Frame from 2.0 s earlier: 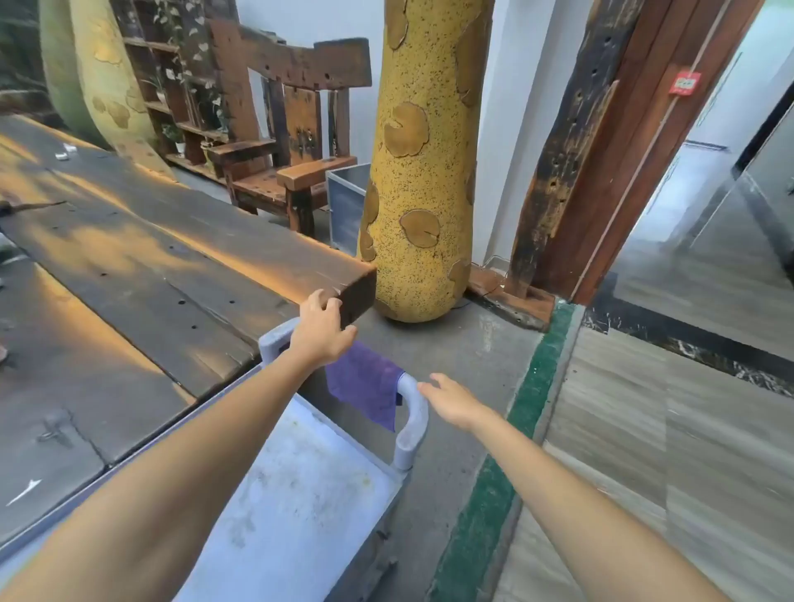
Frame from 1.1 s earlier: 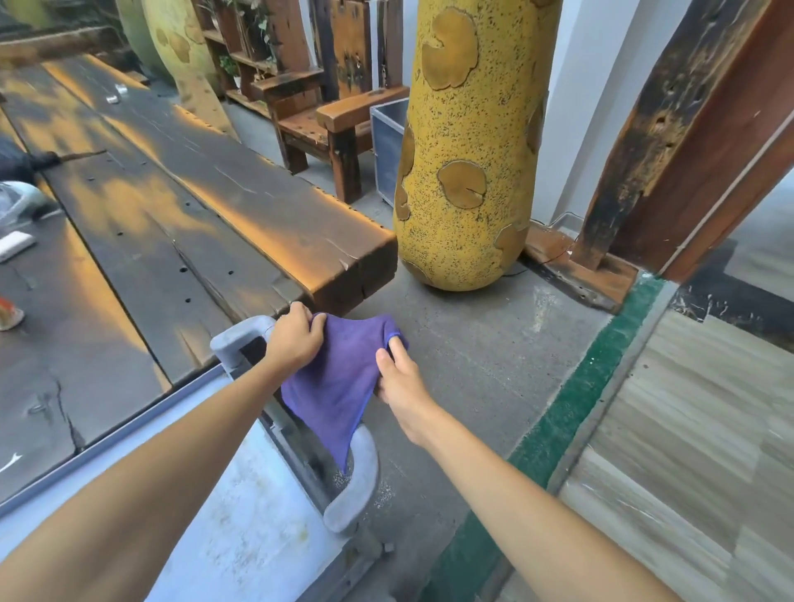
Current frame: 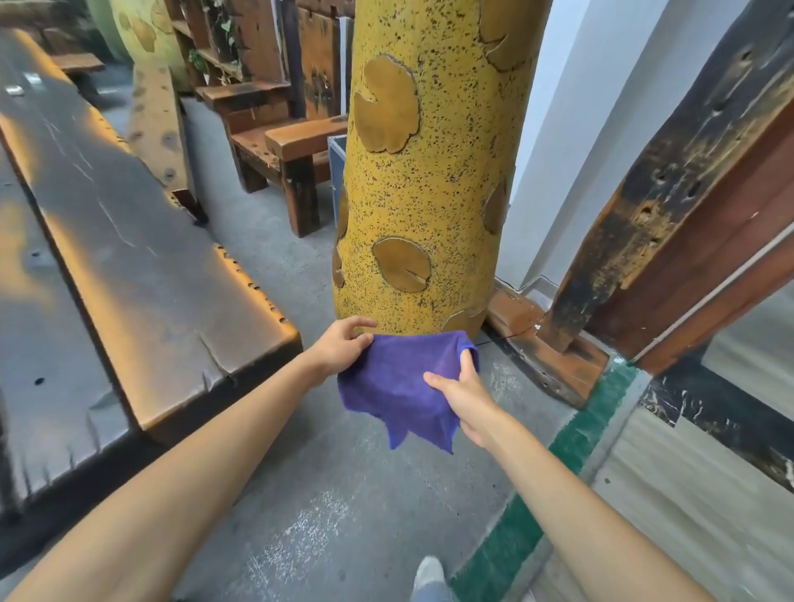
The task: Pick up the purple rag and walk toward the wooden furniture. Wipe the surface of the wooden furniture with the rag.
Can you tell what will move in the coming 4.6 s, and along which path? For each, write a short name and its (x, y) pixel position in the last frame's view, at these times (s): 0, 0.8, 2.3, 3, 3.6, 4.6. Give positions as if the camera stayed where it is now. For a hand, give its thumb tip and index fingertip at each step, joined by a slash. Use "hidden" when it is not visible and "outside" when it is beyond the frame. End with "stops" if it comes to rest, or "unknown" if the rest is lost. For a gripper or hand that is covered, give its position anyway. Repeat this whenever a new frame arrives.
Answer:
purple rag: (401, 382) (319, 257) (185, 147) (207, 80) (238, 44) outside
left hand: (370, 334)/(379, 328) (279, 230)/(282, 228) (154, 135)/(162, 139) (191, 72)/(192, 74) (228, 38)/(233, 40) outside
right hand: (422, 373)/(455, 342) (332, 244)/(331, 228) (195, 141)/(200, 143) (213, 76)/(233, 79) (248, 49)/(250, 52) outside

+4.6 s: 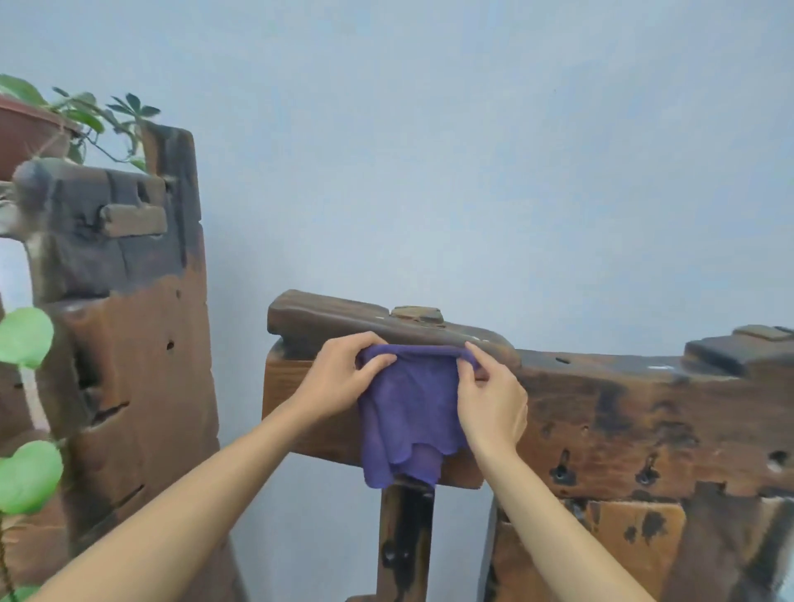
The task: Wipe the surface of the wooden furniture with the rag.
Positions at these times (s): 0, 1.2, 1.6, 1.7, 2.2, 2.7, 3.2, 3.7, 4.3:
purple rag: (413, 407) (355, 320) (329, 328) (323, 330) (294, 339) (309, 334) (298, 429) (424, 410) (341, 358)
left hand: (389, 355)/(390, 364) (281, 315)/(302, 311) (242, 325)/(286, 334) (207, 342)/(262, 355) (197, 386)/(249, 391) (206, 397)/(257, 412) (220, 420)/(246, 438) (260, 313)/(293, 319) (296, 292)/(310, 296)
right hand: (471, 355)/(471, 339) (271, 301)/(277, 276) unknown

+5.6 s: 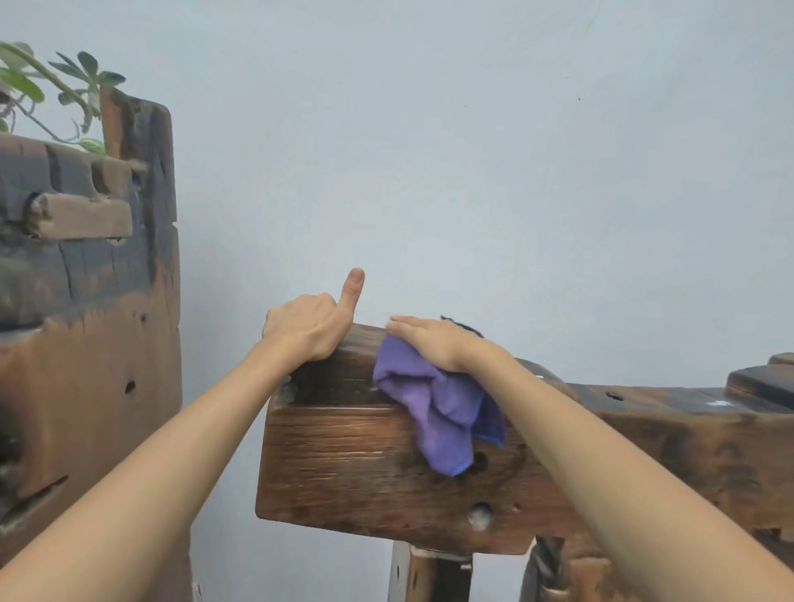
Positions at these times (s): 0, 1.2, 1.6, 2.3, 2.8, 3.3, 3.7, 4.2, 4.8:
purple rag: (437, 397) (501, 454) (552, 499) (616, 461) (604, 486) outside (674, 470) (693, 495) (615, 483)
left hand: (362, 276)/(329, 342) (400, 326)/(366, 337) (397, 326)/(367, 336) (395, 330)/(364, 335) (586, 372)/(541, 380) (559, 356)/(509, 367) (562, 348)/(520, 376) (556, 360)/(514, 371) (570, 346)/(528, 372)
right hand: (389, 329)/(387, 324) (452, 464)/(440, 421) (589, 472)/(623, 480) (589, 432)/(597, 387) (566, 469)/(579, 422) outside (650, 440)/(674, 412) (652, 504)/(634, 470) (568, 462)/(590, 420)

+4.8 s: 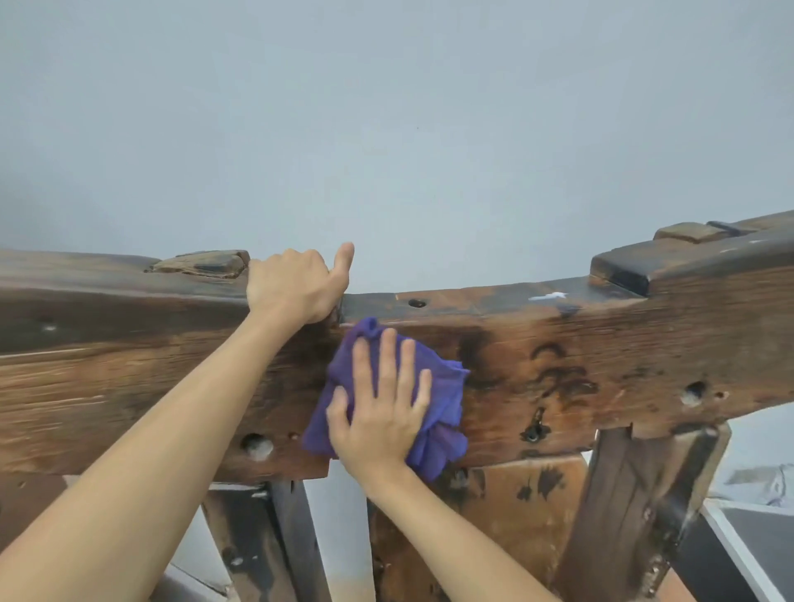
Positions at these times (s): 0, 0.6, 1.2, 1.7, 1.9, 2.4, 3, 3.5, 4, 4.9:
purple rag: (391, 400) (422, 355) (601, 329) (417, 325) (432, 342) (501, 314) (584, 327) (421, 317) (494, 346) (456, 349)
left hand: (348, 247)/(311, 285) (328, 226)/(304, 274) (354, 241)/(324, 278) (325, 266)/(319, 273) (321, 272)/(314, 277) (324, 263)/(319, 276) (327, 266)/(316, 284) (327, 242)/(320, 271) (320, 277)/(309, 284) (321, 271)/(308, 278)
right hand: (342, 382)/(362, 333) (406, 323)/(401, 291) (559, 264)/(570, 289) (344, 290)/(348, 302) (384, 311)/(387, 296) (438, 281)/(445, 299) (533, 269)/(539, 284) (363, 286)/(366, 296) (466, 327)/(471, 297) (385, 338)/(389, 293)

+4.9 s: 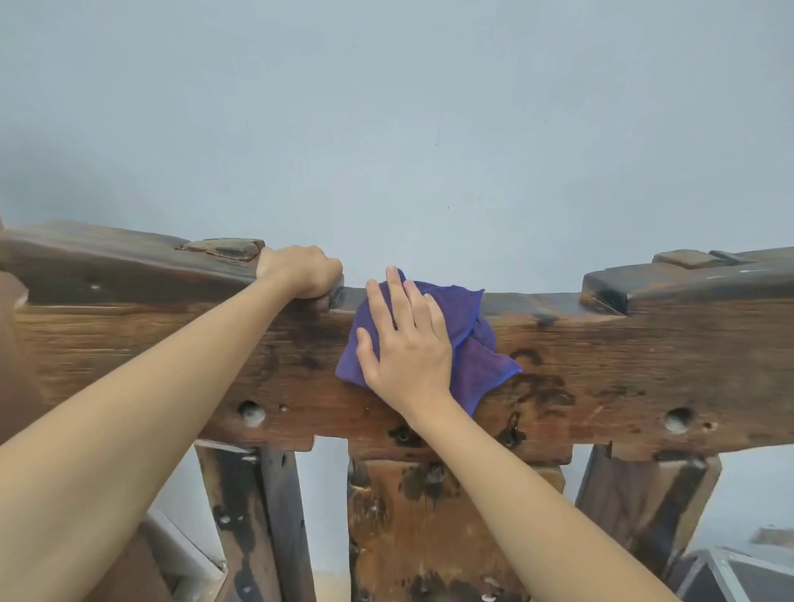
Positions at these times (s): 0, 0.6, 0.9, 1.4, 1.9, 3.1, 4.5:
purple rag: (434, 345) (578, 413) (500, 371) (618, 335) (646, 350) (740, 351) (658, 300)
left hand: (323, 264)/(314, 270) (332, 261)/(315, 276) (331, 261)/(313, 275) (537, 278)/(524, 271) (554, 294)/(528, 309) (528, 294)/(528, 315) (520, 295)/(529, 308)
right hand: (369, 326)/(379, 288) (560, 364)/(601, 359) (447, 367)/(471, 322) (580, 332)/(590, 301) (607, 365)/(599, 320) (691, 357)/(696, 310) (552, 297)/(554, 299)

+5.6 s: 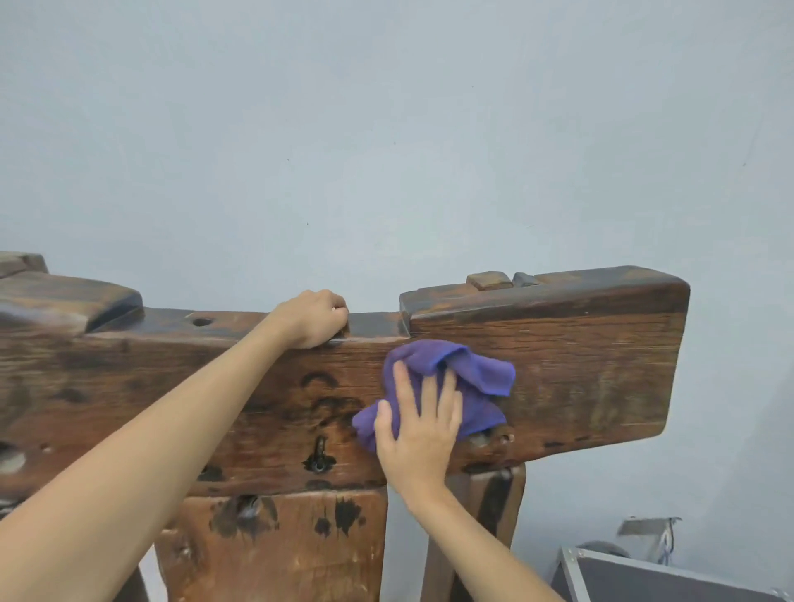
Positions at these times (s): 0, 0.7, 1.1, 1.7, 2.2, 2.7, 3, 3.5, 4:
purple rag: (432, 389) (613, 434) (450, 389) (640, 295) (503, 284) (400, 313) (280, 324) (156, 318) (286, 357)
left hand: (339, 313)/(342, 329) (344, 314)/(345, 331) (339, 314)/(340, 332) (341, 314)/(344, 331) (340, 306)/(336, 332) (153, 269)/(133, 298) (67, 267)/(69, 295) (52, 277)/(62, 303) (55, 297)/(71, 308)
right hand: (383, 400)/(401, 357) (599, 404)/(625, 405) (402, 374)/(440, 341) (611, 255)/(618, 280) (480, 258)/(479, 274) (326, 302)/(332, 309) (235, 303)/(226, 324) (93, 274)/(93, 286) (255, 412)/(249, 357)

